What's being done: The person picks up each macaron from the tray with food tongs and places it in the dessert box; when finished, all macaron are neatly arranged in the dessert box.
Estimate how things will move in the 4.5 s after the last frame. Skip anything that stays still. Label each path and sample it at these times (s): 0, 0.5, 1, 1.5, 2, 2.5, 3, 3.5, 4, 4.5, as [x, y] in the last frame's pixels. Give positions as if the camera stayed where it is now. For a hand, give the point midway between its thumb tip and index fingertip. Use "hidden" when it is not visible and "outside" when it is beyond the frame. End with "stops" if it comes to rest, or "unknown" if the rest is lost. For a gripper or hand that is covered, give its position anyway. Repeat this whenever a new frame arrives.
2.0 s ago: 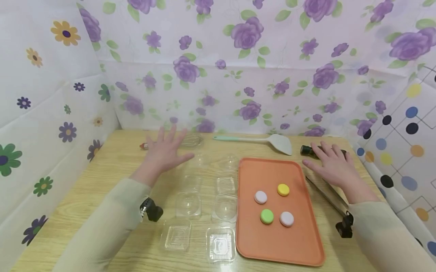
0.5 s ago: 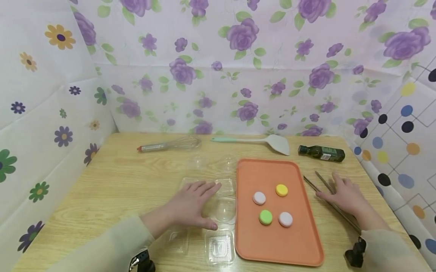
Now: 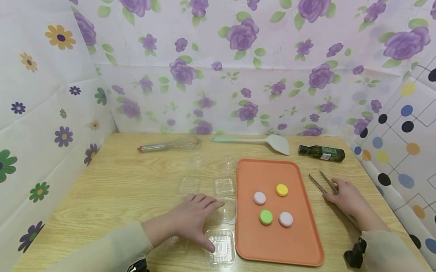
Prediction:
metal food tongs: [339, 205] [337, 202] [331, 202] [330, 217] [332, 223] [320, 219] [291, 224] [270, 234] stops
pale pink macaron: [285, 219] [285, 219] [285, 219] [285, 219] [286, 219] [274, 216] [247, 226] [226, 241] [224, 243] [221, 245]
left hand: [217, 222] [216, 239] [214, 244] stops
right hand: [322, 186] [317, 185] [303, 193] [297, 211] [298, 219] [286, 216] [262, 223] [241, 236] [238, 238] [238, 239]

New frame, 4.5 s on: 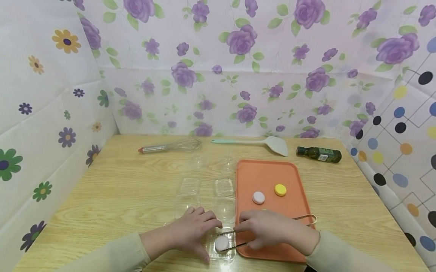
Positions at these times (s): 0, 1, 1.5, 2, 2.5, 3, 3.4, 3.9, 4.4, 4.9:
metal food tongs: [266, 230] [296, 219] [305, 220] [309, 220] [312, 222] [307, 217] [290, 201] [272, 186] [264, 183] [263, 183]
green macaron: [265, 215] [265, 215] [265, 215] [265, 215] [266, 215] [261, 210] [248, 193] [232, 179] [226, 182] [224, 184]
left hand: [213, 242] [216, 206] [215, 185] [217, 180] stops
right hand: [238, 237] [264, 219] [273, 217] [276, 216] [278, 217] [273, 212] [260, 195] [243, 182] [237, 183] [236, 184]

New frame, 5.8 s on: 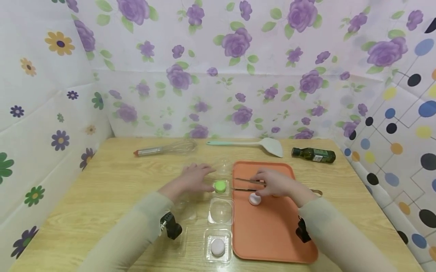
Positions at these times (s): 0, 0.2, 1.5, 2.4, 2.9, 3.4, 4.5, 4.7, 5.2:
metal food tongs: [277, 188] [286, 194] [295, 197] [253, 181] [232, 183] [222, 182] [223, 183] [230, 183] [264, 185]
pale pink macaron: [255, 199] [255, 199] [252, 192] [215, 179] [195, 181] [186, 183] [187, 187] stops
left hand: [213, 178] [207, 177] [181, 181] [181, 182] [181, 182] [181, 183] [181, 182] [181, 181] [176, 185]
right hand: [249, 186] [257, 191] [264, 194] [228, 180] [208, 181] [200, 182] [201, 181] [207, 182] [237, 182]

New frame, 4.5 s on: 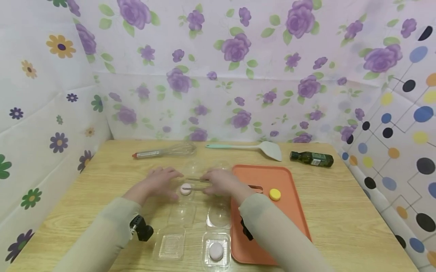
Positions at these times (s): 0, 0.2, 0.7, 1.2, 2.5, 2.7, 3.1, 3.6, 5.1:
metal food tongs: [222, 186] [229, 186] [263, 188] [290, 191] [316, 203] [315, 202] [299, 193] [275, 193] [216, 222]
yellow macaron: [275, 194] [275, 194] [275, 194] [275, 194] [275, 194] [274, 192] [259, 184] [235, 190] [174, 240]
left hand: [180, 185] [180, 184] [174, 188] [170, 208] [169, 244] stops
right hand: [200, 184] [206, 185] [236, 185] [261, 185] [284, 196] [283, 194] [269, 187] [247, 191] [191, 230]

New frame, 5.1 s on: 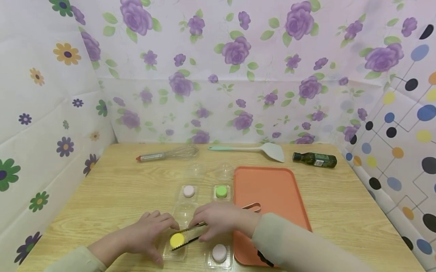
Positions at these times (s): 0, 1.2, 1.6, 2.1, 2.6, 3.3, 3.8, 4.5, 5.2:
metal food tongs: [218, 223] [223, 225] [252, 212] [300, 195] [331, 202] [340, 209] [342, 212] stops
left hand: [171, 244] [171, 244] [170, 244] [177, 229] [190, 217] [196, 212] [200, 211] [207, 212] [209, 213]
right hand: [193, 232] [199, 231] [227, 208] [271, 186] [303, 185] [312, 189] [305, 185] [249, 199] [230, 213]

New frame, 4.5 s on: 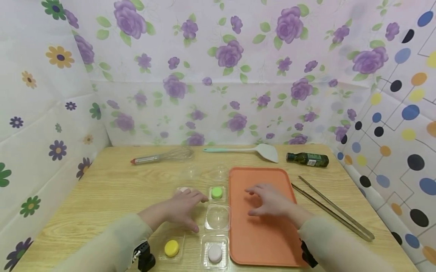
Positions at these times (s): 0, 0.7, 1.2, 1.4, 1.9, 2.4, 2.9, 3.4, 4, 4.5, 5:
clear plastic domed dessert box lid: [217, 218] [217, 218] [216, 217] [217, 215] [217, 211] [217, 207] [217, 201] [216, 206] [215, 213] [214, 242] [214, 250]
left hand: [202, 212] [204, 213] [206, 212] [207, 209] [210, 208] [209, 204] [207, 199] [207, 201] [208, 211] [206, 238] [205, 248]
right hand: [243, 199] [226, 213] [224, 213] [223, 211] [221, 206] [221, 203] [220, 192] [219, 193] [218, 210] [218, 239] [218, 248]

